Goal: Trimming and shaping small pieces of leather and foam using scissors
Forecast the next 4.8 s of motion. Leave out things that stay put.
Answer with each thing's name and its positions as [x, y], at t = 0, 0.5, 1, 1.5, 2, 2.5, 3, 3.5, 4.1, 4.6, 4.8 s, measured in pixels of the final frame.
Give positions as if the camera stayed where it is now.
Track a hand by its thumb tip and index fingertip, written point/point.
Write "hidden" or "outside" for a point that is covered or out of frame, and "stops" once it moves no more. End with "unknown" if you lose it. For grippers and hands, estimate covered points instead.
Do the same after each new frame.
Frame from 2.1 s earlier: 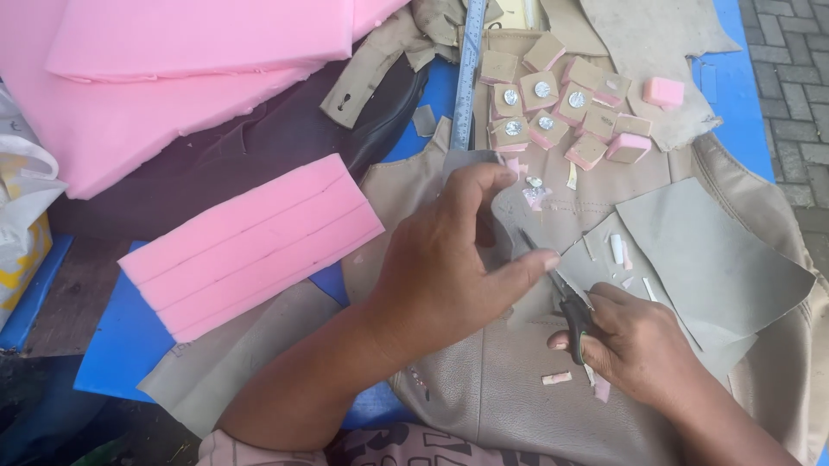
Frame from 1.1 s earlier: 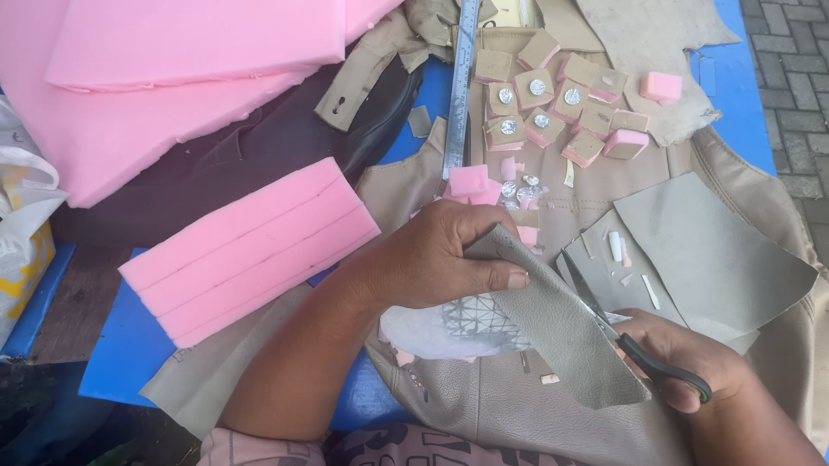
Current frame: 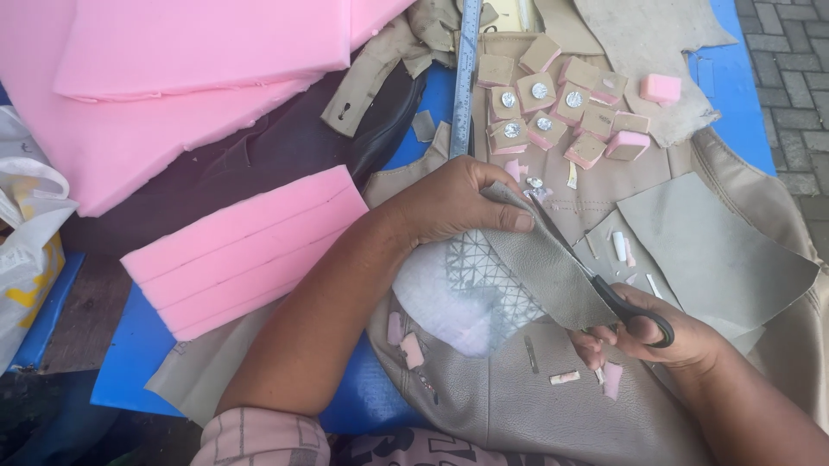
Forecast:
black-handled scissors: [588, 273] [574, 248] [552, 241] [545, 234] [625, 189] [692, 163] [638, 189] [675, 163] [742, 198] [688, 223] [721, 193]
grey leather sheet with patterned white backing: [479, 278] [480, 273] [476, 284] [473, 295] [485, 270] [465, 244] [550, 233] [562, 232] [556, 242] [541, 225] [546, 226]
grey leather strip: hidden hidden hidden hidden [537, 205] [568, 179] [577, 171] [588, 162] stops
left hand: [531, 226]/[532, 216] [533, 218]/[529, 203] [537, 239]/[531, 228] [535, 252]/[543, 229] [523, 192]/[522, 191] [501, 189]/[505, 179] [514, 226]/[522, 168] [486, 213]/[540, 199] [479, 202]/[539, 197] [514, 181]/[521, 131] [519, 190]/[532, 129]
right hand: [651, 329]/[613, 339] [638, 290]/[597, 324] [618, 280]/[573, 302] [598, 275]/[574, 307] [583, 253]/[571, 238] [620, 203]/[647, 190] [596, 228]/[641, 202] [622, 206]/[640, 186] [623, 205]/[658, 199] [602, 224]/[643, 208] [619, 208]/[648, 206]

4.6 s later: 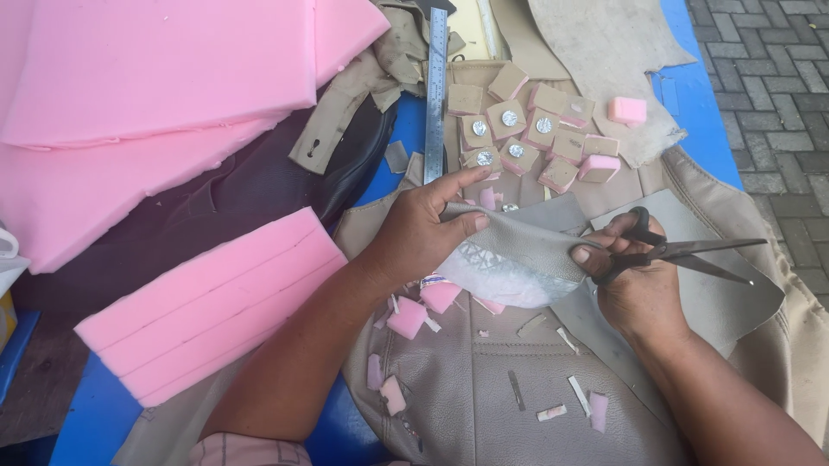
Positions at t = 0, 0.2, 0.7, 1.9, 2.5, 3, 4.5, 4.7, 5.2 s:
black-handled scissors: [661, 251] [690, 223] [693, 234] [642, 246] [706, 248] [623, 285] [537, 273] [536, 265] [546, 260]
grey leather sheet with patterned white backing: [516, 259] [521, 261] [520, 248] [472, 291] [551, 242] [523, 251] [447, 176] [445, 173] [463, 189]
left hand: [485, 219]/[489, 168] [490, 228]/[499, 168] [465, 203]/[484, 157] [463, 231]/[471, 237] [495, 240]/[526, 221] [554, 274]/[538, 256] [474, 199]/[472, 179] [473, 195]/[469, 175] [493, 216]/[482, 195]
right hand: [577, 253]/[616, 236] [592, 238]/[620, 236] [594, 237]/[626, 229] [551, 288]/[568, 264] [600, 244]/[631, 243] [555, 251]/[587, 252] [591, 349]/[545, 356] [581, 338]/[556, 349] [601, 333]/[535, 342]

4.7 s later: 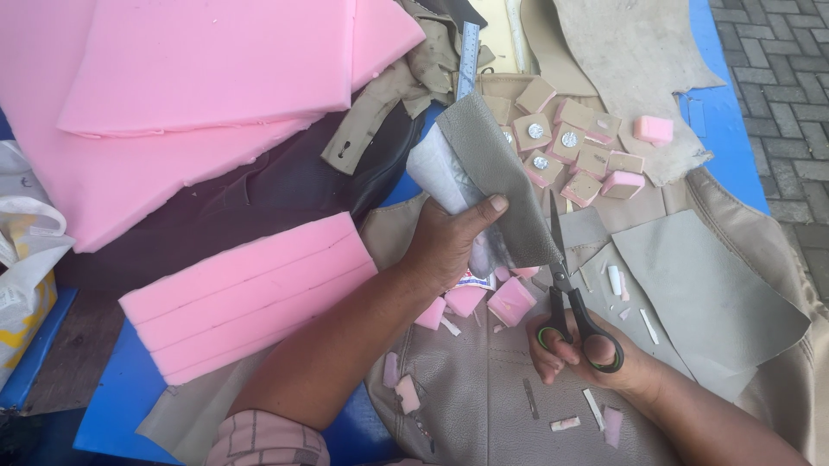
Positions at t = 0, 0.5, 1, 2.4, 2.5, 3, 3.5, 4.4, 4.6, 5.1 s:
black-handled scissors: [561, 273] [571, 269] [564, 258] [573, 257] [573, 254] [569, 267] [562, 264] [570, 251] [576, 252] [684, 243]
grey leather sheet with patterned white backing: [475, 179] [493, 195] [487, 191] [521, 227] [519, 229] [506, 224] [509, 236] [525, 255] stops
grey leather strip: hidden hidden hidden hidden hidden [545, 263] [534, 256] [555, 287] [552, 299] [548, 264]
left hand: [502, 201]/[498, 182] [521, 222]/[511, 202] [537, 225]/[517, 200] [546, 259]/[542, 244] [543, 257]/[538, 244] [529, 211]/[544, 191] [533, 216]/[514, 204] [548, 246]/[538, 239] [548, 258]/[540, 254] [539, 243]/[532, 224]
right hand: [605, 347]/[576, 358] [626, 344]/[554, 349] [601, 329]/[561, 343] [629, 327]/[575, 340] [626, 317]/[569, 340] [580, 326]/[556, 342] [587, 340]/[548, 354] [624, 321]/[556, 327] [634, 307]/[575, 325] [588, 295]/[594, 276]

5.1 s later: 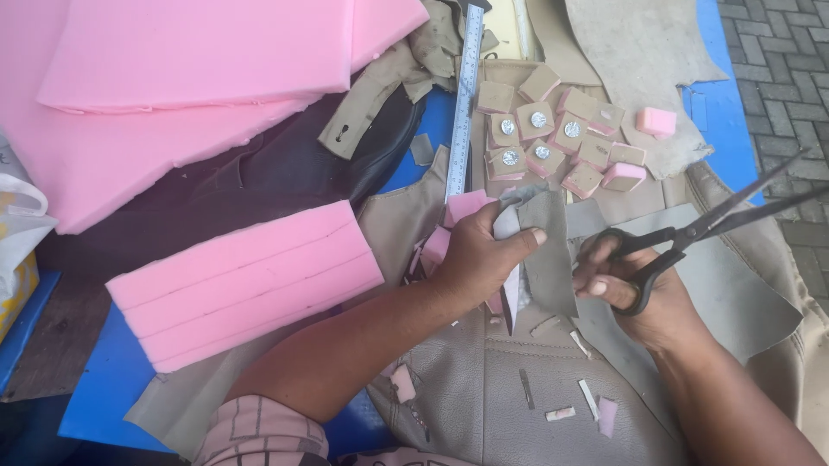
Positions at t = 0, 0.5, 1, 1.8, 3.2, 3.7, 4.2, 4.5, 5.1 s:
black-handled scissors: [686, 236] [671, 210] [660, 256] [664, 239] [645, 249] [655, 227] [619, 238] [623, 236] [573, 237]
grey leather sheet with patterned white backing: [521, 249] [516, 223] [542, 240] [542, 251] [555, 251] [558, 243] [554, 265] [564, 261] [518, 232]
grey leather strip: [551, 255] [595, 244] hidden hidden [585, 208] stops
left hand: [539, 234]/[533, 215] [521, 203]/[510, 170] [536, 222]/[519, 204] [512, 235]/[520, 218] [520, 236]/[539, 196] [523, 222]/[528, 198] [529, 234]/[539, 227] [553, 238]/[553, 185] [532, 217]/[531, 227]
right hand: [588, 287]/[594, 267] [606, 240]/[624, 222] [569, 261]/[595, 236] [586, 258]/[611, 207] [599, 254]/[620, 226] [609, 250]/[632, 213] [571, 271]/[575, 247] [570, 260]/[579, 260] [551, 261]/[560, 255]

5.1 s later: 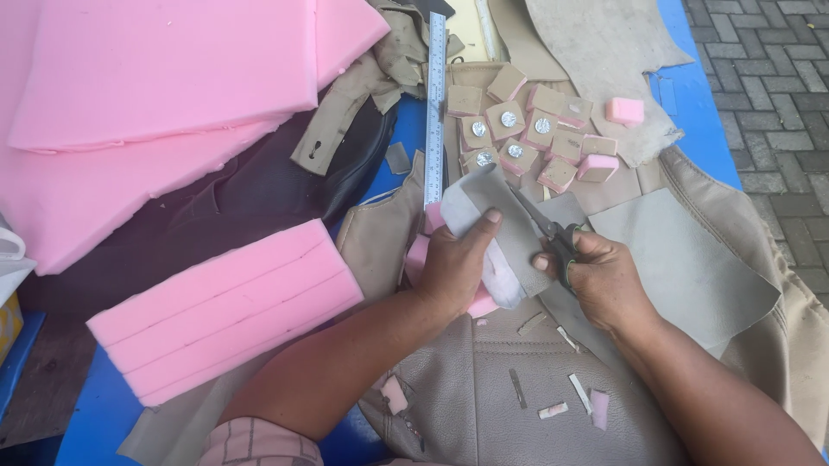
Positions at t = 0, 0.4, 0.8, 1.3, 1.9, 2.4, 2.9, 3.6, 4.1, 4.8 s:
black-handled scissors: [551, 230] [574, 229] [580, 222] [577, 230] [525, 278] [534, 265] [539, 259] [535, 253] [539, 256] [546, 263]
grey leather sheet with patterned white backing: [495, 230] [500, 221] [503, 221] [458, 181] [422, 154] [451, 172] [466, 182] [475, 190] [477, 198] [489, 205]
left hand: [505, 215]/[506, 225] [513, 217]/[507, 203] [507, 220]/[511, 200] [490, 203]/[482, 191] [450, 171]/[441, 155] [483, 201]/[481, 186] [494, 217]/[493, 203] [499, 232]/[497, 220] [516, 221]/[513, 206] [518, 241]/[523, 224]
right hand: [531, 257]/[540, 250] [540, 251]/[550, 242] [543, 249]/[553, 240] [527, 275]/[525, 244] [548, 349]/[532, 359] [574, 333]/[556, 344] [590, 327]/[540, 341] [571, 315]/[544, 338] [585, 317]/[536, 336] [601, 326]/[538, 347]

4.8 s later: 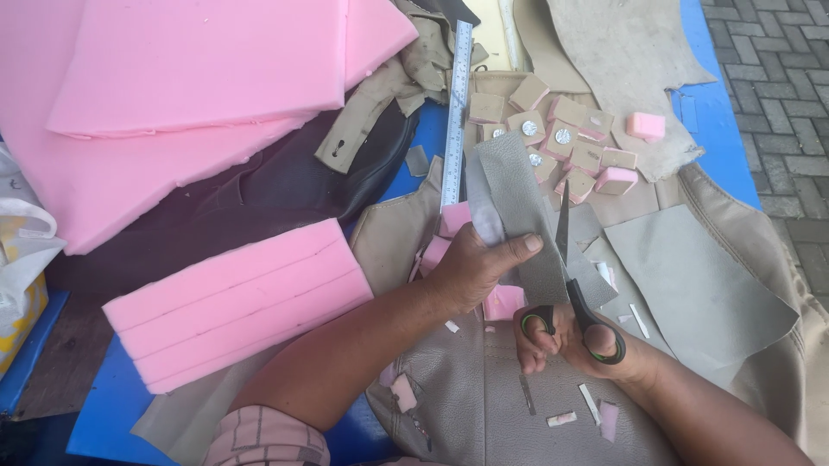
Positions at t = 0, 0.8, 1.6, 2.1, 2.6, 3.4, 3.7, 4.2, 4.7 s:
black-handled scissors: [563, 269] [571, 246] [557, 263] [562, 260] [565, 244] [638, 228] [630, 206] [665, 240] [616, 258]
grey leather sheet with patterned white backing: [508, 210] [523, 221] [509, 232] [515, 240] [518, 243] [518, 244] [508, 217] [524, 222] [501, 234]
grey leather strip: hidden [542, 239] [532, 260] [543, 275] [541, 284] [562, 261] [578, 256] [569, 322] [569, 322]
left hand: [535, 247]/[541, 231] [546, 267]/[553, 246] [544, 239]/[539, 227] [551, 254]/[545, 242] [550, 262]/[547, 248] [549, 242]/[536, 240] [506, 222]/[508, 214] [503, 199]/[495, 176] [473, 190]/[490, 187]
right hand: [618, 334]/[551, 353] [619, 301]/[559, 337] [593, 334]/[530, 348] [614, 328]/[534, 357] [618, 299]/[569, 340] [556, 263]/[575, 253] [592, 231]/[599, 223] [564, 265]/[577, 246] [551, 271]/[558, 269]

